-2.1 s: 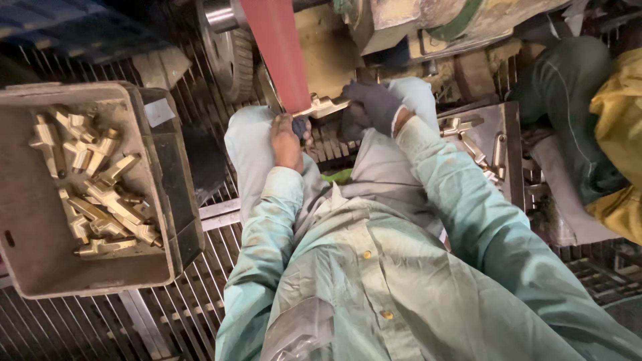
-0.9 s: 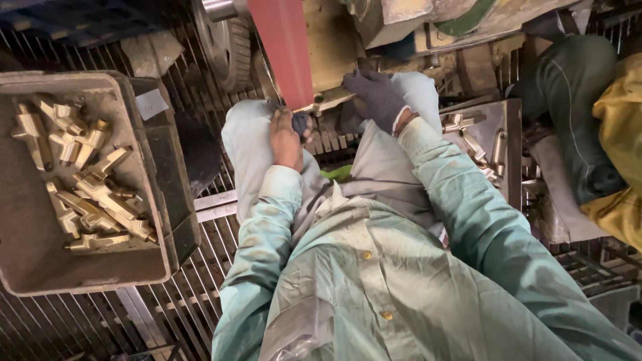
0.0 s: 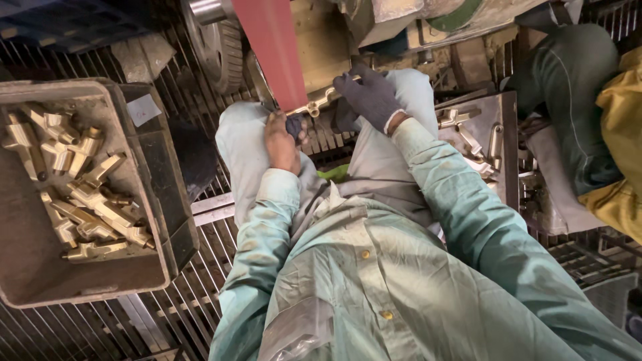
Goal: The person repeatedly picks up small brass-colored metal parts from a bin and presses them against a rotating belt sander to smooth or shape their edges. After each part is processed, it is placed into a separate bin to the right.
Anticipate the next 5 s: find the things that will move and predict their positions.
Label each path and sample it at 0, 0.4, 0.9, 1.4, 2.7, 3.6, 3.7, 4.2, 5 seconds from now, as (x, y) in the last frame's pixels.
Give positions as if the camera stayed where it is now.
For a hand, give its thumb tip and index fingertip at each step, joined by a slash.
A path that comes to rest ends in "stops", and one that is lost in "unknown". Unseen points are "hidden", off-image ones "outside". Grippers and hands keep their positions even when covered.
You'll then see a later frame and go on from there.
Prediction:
right hand: (339, 81)/(347, 77) (334, 81)/(344, 78) (334, 84)/(340, 90) (351, 105)/(338, 94) (343, 83)/(343, 80) (343, 73)/(344, 82) (338, 78)/(338, 72) (344, 73)/(344, 85) (350, 94)/(343, 74)

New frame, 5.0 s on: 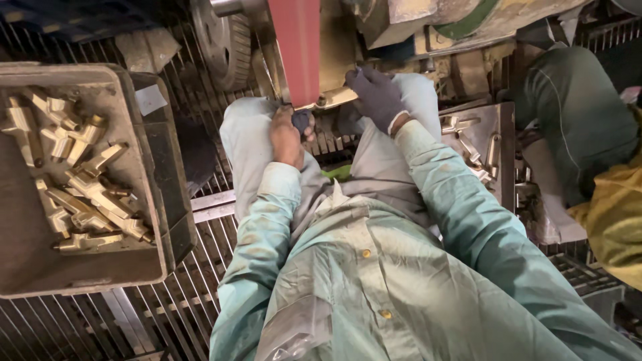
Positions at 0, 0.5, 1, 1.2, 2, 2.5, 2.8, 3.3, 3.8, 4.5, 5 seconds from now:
brass T-shaped fitting: (331, 98) (327, 100) (326, 103) (324, 102) (327, 100) (338, 116) (396, 110) (465, 142) (462, 146) hidden hidden
small dark-handled tool: (301, 120) (296, 120) (298, 122) (297, 121) (295, 121) (301, 130) (310, 131) (314, 133) (317, 131) (284, 139) (112, 194)
left hand: (288, 107)/(300, 107) (284, 107)/(298, 107) (286, 108)/(296, 105) (285, 107)/(296, 107) (283, 105)/(295, 108) (285, 108)/(302, 116) (301, 111)/(312, 117) (323, 127)/(327, 121) (333, 137)/(334, 125) (304, 145)/(305, 126) (129, 179)/(109, 179)
right hand: (355, 97)/(349, 77) (351, 97)/(353, 82) (345, 86)/(344, 93) (349, 101)/(350, 87) (349, 81)/(347, 88) (370, 101)/(364, 112) (442, 108)/(419, 124) (479, 145)/(470, 148) (494, 146)/(490, 154) (395, 124)/(389, 116) (341, 146)/(340, 133)

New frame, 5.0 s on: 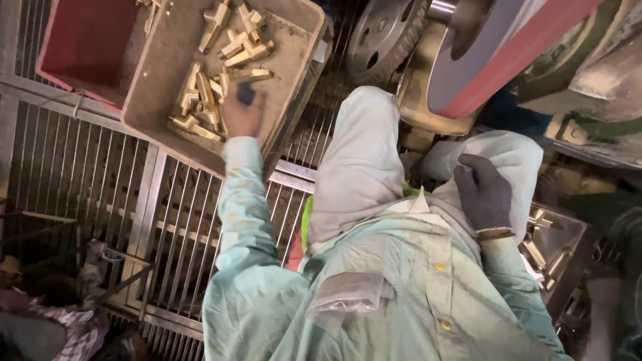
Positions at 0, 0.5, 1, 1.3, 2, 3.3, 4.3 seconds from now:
brass T-shaped fitting: (222, 92) (232, 97) (318, 102) (452, 169) (463, 147) (439, 135) (441, 140)
small dark-handled tool: (246, 94) (235, 112) (299, 120) (424, 166) (431, 149) hidden hidden
left hand: (266, 92)/(252, 82) (249, 113)/(241, 115) (322, 127)/(318, 114) (436, 182)/(441, 178) (446, 159)/(447, 137) (429, 131)/(434, 137) (429, 137)/(432, 139)
right hand: (459, 169)/(464, 158) (451, 170)/(456, 159) (450, 165)/(450, 156) (491, 159)/(472, 143) (483, 152)/(493, 129) (469, 109)/(466, 108) (475, 119)/(468, 112)

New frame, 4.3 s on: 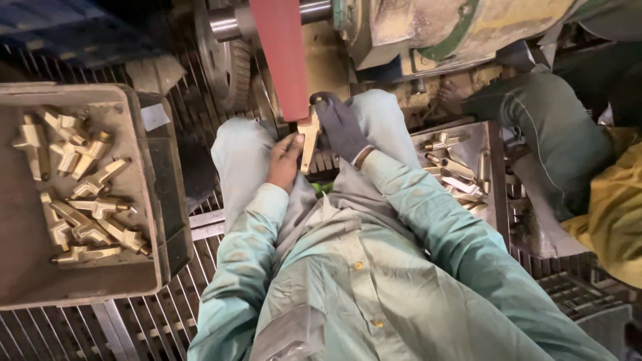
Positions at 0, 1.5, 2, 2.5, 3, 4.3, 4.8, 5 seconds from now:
brass T-shaped fitting: (309, 135) (314, 149) (315, 148) (312, 150) (313, 147) (321, 150) (301, 143) (300, 140)
small dark-handled tool: hidden (288, 155) (283, 152) (281, 151) (281, 154) (314, 160) (283, 154) (274, 144)
left hand: (301, 136)/(308, 134) (285, 141)/(297, 136) (296, 150)/(300, 137) (287, 147)/(297, 138) (287, 149)/(297, 140) (322, 162)/(312, 141) (303, 153)/(290, 132) (289, 138)/(282, 124)
right hand: (320, 105)/(315, 99) (337, 145)/(333, 126) (338, 142)/(332, 125) (338, 142)/(329, 131) (338, 141)/(330, 130) (318, 153)/(324, 136) (315, 155)/(304, 137) (309, 151)/(302, 129)

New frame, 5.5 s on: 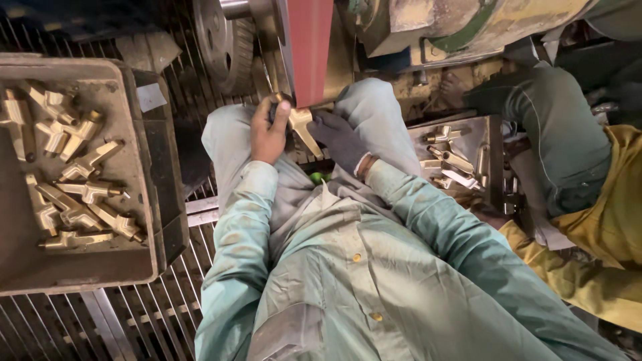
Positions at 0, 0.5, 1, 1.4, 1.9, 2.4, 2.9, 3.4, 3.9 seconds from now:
brass T-shaped fitting: (301, 124) (306, 125) (311, 123) (308, 123) (306, 130) (306, 135) (317, 144) (320, 127) (319, 118)
left hand: (286, 103)/(283, 97) (282, 97)/(289, 102) (285, 91)/(300, 100) (285, 95)/(297, 109) (281, 101)/(288, 103) (286, 123)/(286, 117) (287, 127)/(290, 132) (271, 116)/(279, 113) (277, 106)/(279, 97)
right hand: (310, 125)/(302, 124) (316, 115)/(305, 122) (325, 143)/(316, 128) (321, 142)/(312, 126) (321, 136)/(312, 121) (324, 162)/(322, 142) (345, 135)/(337, 134) (346, 132)/(339, 116) (345, 121)/(339, 105)

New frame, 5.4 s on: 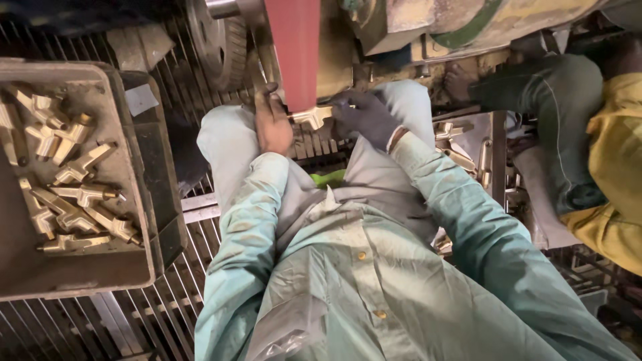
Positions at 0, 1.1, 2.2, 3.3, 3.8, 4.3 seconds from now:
brass T-shaped fitting: (316, 115) (311, 113) (313, 116) (312, 118) (317, 132) (319, 133)
small dark-handled tool: hidden hidden hidden hidden (268, 130) (240, 162)
left hand: (272, 96)/(272, 84) (268, 97)/(269, 87) (265, 103)/(266, 92) (269, 103)/(270, 96) (270, 119)/(264, 110) (249, 167)/(238, 148)
right hand: (338, 113)/(336, 110) (328, 103)/(331, 111) (330, 123)/(329, 107) (333, 107)/(323, 96) (338, 131)/(337, 121) (345, 128)/(339, 120)

